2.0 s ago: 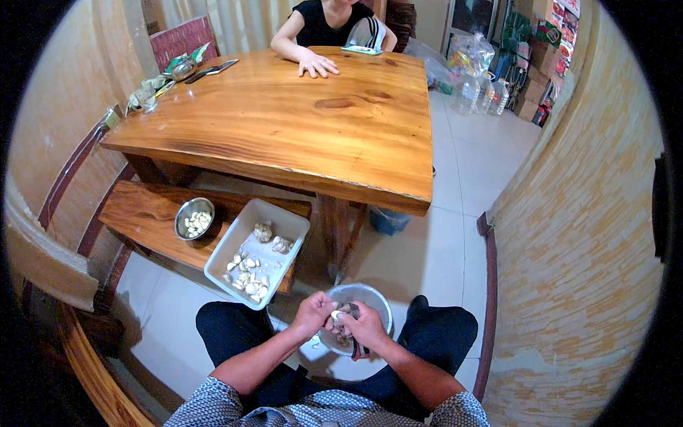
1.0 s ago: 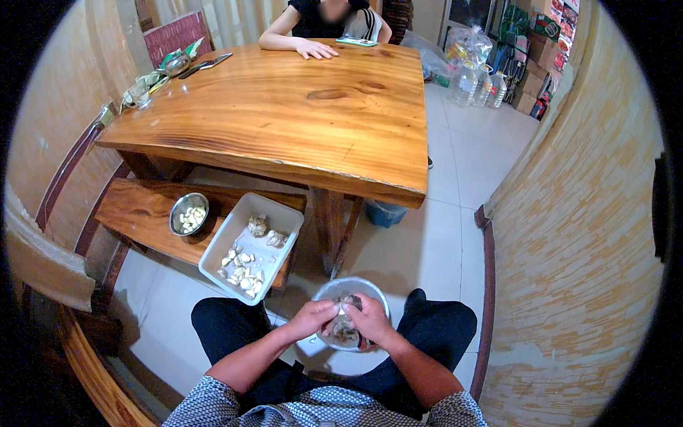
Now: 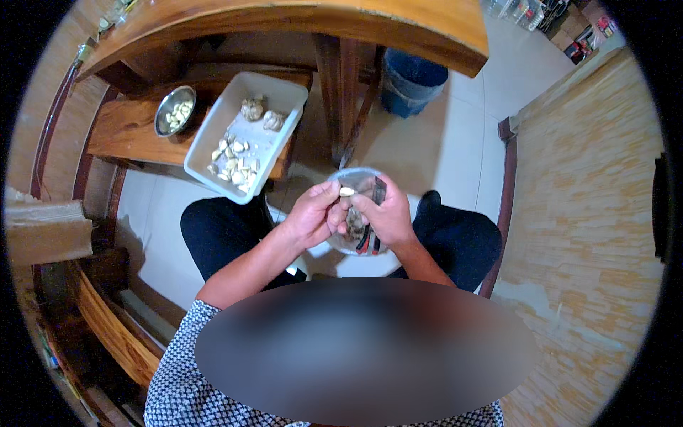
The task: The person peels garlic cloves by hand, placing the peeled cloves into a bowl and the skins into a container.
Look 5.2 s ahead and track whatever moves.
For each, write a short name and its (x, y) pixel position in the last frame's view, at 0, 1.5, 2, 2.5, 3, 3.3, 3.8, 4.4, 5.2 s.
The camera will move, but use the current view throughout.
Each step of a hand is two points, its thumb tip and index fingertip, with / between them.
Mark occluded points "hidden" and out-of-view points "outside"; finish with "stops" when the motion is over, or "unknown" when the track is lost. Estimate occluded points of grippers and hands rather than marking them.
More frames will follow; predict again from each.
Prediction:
garlic clove: hidden hidden hidden hidden hidden (214, 130) (352, 192) (357, 190) (353, 197)
left hand: (332, 177)/(350, 190) (163, 124)/(164, 131) (214, 146)/(211, 142) (216, 154)/(216, 152) (219, 159)/(219, 157) (216, 135)/(212, 126) (343, 182)/(350, 190) (342, 187)/(348, 195) (353, 202)/(357, 194)

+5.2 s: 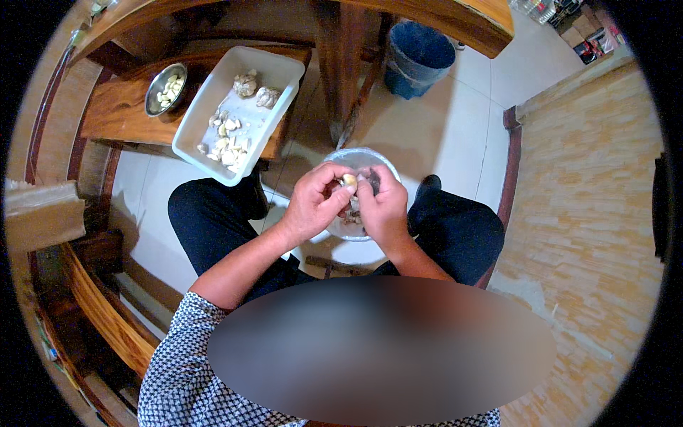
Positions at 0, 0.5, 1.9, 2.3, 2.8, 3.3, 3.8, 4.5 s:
red and black utility knife: (371, 192) (364, 208) hidden hidden hidden (390, 213) (391, 215) hidden
garlic clove: (349, 181) (340, 186) (351, 193) (352, 196) (349, 196) (347, 201) (346, 205) (340, 192)
left hand: (349, 187)/(353, 179) (339, 181)/(355, 162) (346, 194)/(350, 197) (344, 190)/(350, 197) (341, 183)/(351, 196) (337, 184)/(352, 198) (339, 189)/(354, 201) (327, 184)/(345, 196)
right hand: (362, 179)/(363, 174) (341, 204)/(341, 178) (342, 215)/(368, 192) (345, 213)/(369, 199) (339, 220)/(365, 199) (338, 227)/(362, 204) (338, 229)/(362, 210) (351, 210)/(380, 201)

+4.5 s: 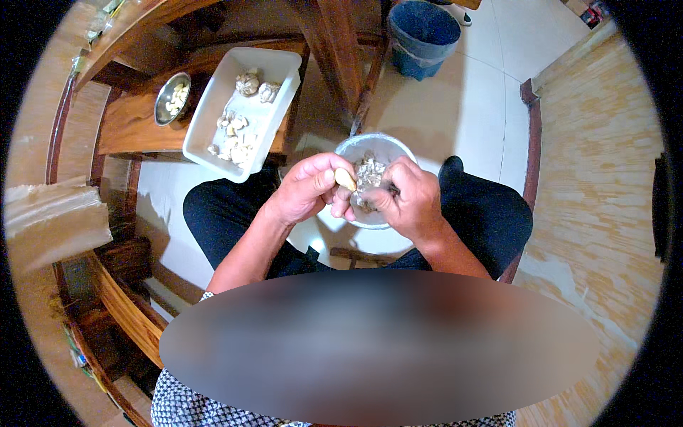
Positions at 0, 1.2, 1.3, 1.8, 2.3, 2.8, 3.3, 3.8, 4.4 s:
red and black utility knife: hidden (403, 196) (396, 191) (385, 182) (345, 182) (390, 197) (396, 195) (399, 188) (387, 185)
garlic clove: (345, 178) (199, 111) (161, 107) (136, 120) (307, 167) (350, 184) (350, 184) (304, 163) hidden
left hand: (329, 172)/(351, 182) (193, 109)/(203, 110) (156, 108)/(164, 108) (127, 126)/(136, 118) (287, 158)/(313, 161) (344, 194)/(353, 173) (345, 193)/(357, 174) (299, 170)/(304, 157) (188, 113)/(187, 106)
right hand: (358, 197)/(389, 185) (380, 172)/(396, 175) (375, 170)/(391, 173) (365, 167)/(378, 167) (315, 187)/(323, 162) (356, 195)/(368, 181) (357, 197)/(369, 181) (384, 164)/(387, 157) (382, 150)/(383, 158)

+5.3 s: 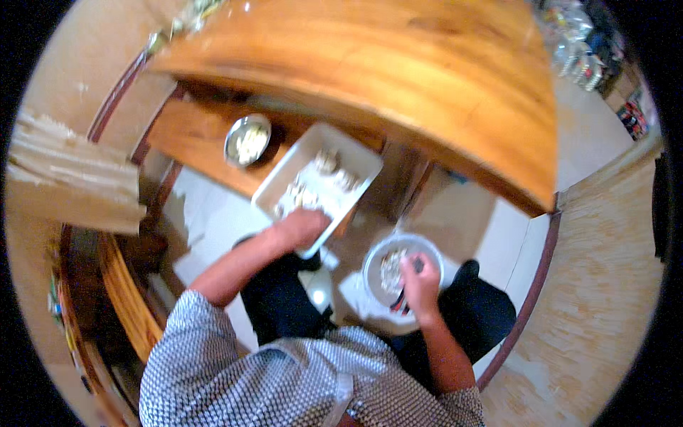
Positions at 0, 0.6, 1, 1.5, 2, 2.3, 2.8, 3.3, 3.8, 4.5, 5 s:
red and black utility knife: (409, 286) (405, 283) (409, 287) (419, 295) (421, 299) (421, 297) (420, 298) (418, 310) (439, 284) (423, 288) (422, 292)
garlic clove: hidden (308, 198) (393, 257) (402, 271) (401, 278) (402, 280) (401, 282) (401, 283) (407, 298) (400, 286) (401, 286)
left hand: (319, 233)/(323, 227) (315, 198)/(312, 194) (393, 256)/(398, 255) (400, 276)/(407, 271) (400, 283)/(403, 283) (400, 284)/(405, 284) (400, 281)/(403, 290) (400, 286)/(407, 280) (407, 295)/(415, 293) (397, 288)/(409, 278) (398, 293)/(401, 280)
right hand: (404, 260)/(404, 263) (397, 256)/(398, 255) (399, 262)/(401, 255) (411, 276)/(412, 274) (409, 283)/(414, 277) (410, 282)/(414, 277) (410, 284)/(413, 277) (428, 276)/(425, 272) (462, 263)/(457, 257) (417, 289)/(424, 284) (406, 296)/(421, 288)

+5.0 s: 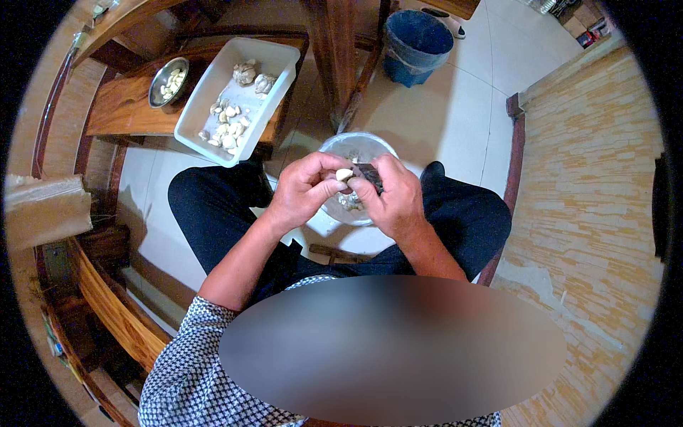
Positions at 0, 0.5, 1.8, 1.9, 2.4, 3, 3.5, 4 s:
red and black utility knife: (371, 176) (365, 184) (369, 192) (369, 194) (373, 193) (367, 193) (370, 175) (370, 170)
garlic clove: (344, 174) (345, 183) (350, 197) (351, 200) (353, 195) (347, 186) (328, 161) (337, 170)
left hand: (343, 185)/(344, 169) (349, 190)/(345, 175) (348, 206)/(349, 200) (349, 208)/(349, 201) (344, 189)/(358, 189) (339, 174)/(353, 181) (322, 150)/(336, 151) (332, 161)/(348, 159)
right hand: (351, 183)/(370, 173) (343, 193)/(364, 181) (350, 206)/(379, 196) (350, 208)/(380, 198) (353, 204)/(380, 195) (348, 205)/(374, 195) (356, 186)/(377, 178) (356, 177)/(362, 163)

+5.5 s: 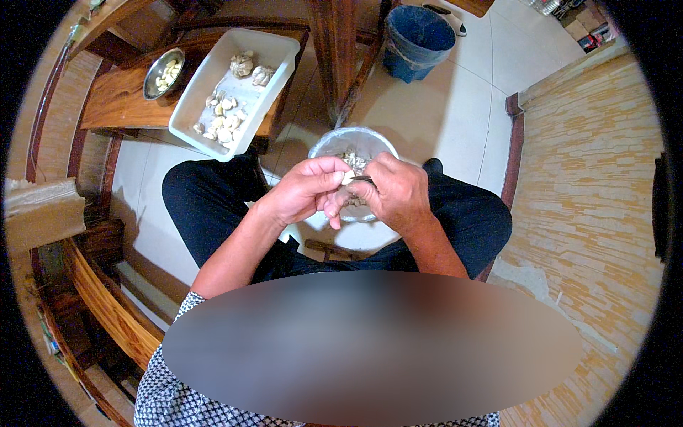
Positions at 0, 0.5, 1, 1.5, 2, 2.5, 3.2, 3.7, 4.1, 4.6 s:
red and black utility knife: (367, 179) (367, 181) (391, 186) (390, 194) (368, 172) (368, 179) (369, 179) (369, 172) (367, 174) (364, 174)
garlic clove: (348, 177) (348, 181) (349, 180) (342, 163) (346, 165) (348, 169) (343, 166) (348, 167) stops
left hand: (338, 170)/(352, 177) (337, 173)/(352, 177) (335, 169)/(354, 183) (326, 152)/(347, 171) (332, 156)/(346, 175) (342, 169)/(351, 179) (336, 162)/(352, 169) (343, 169)/(355, 166) stops
right hand: (351, 190)/(370, 177) (351, 193)/(373, 181) (349, 201)/(371, 189) (344, 214)/(365, 199) (348, 179)/(355, 158) (348, 184)/(356, 165) (349, 183)/(361, 168) (349, 185)/(376, 172) (345, 189)/(373, 175) (344, 192)/(372, 180)

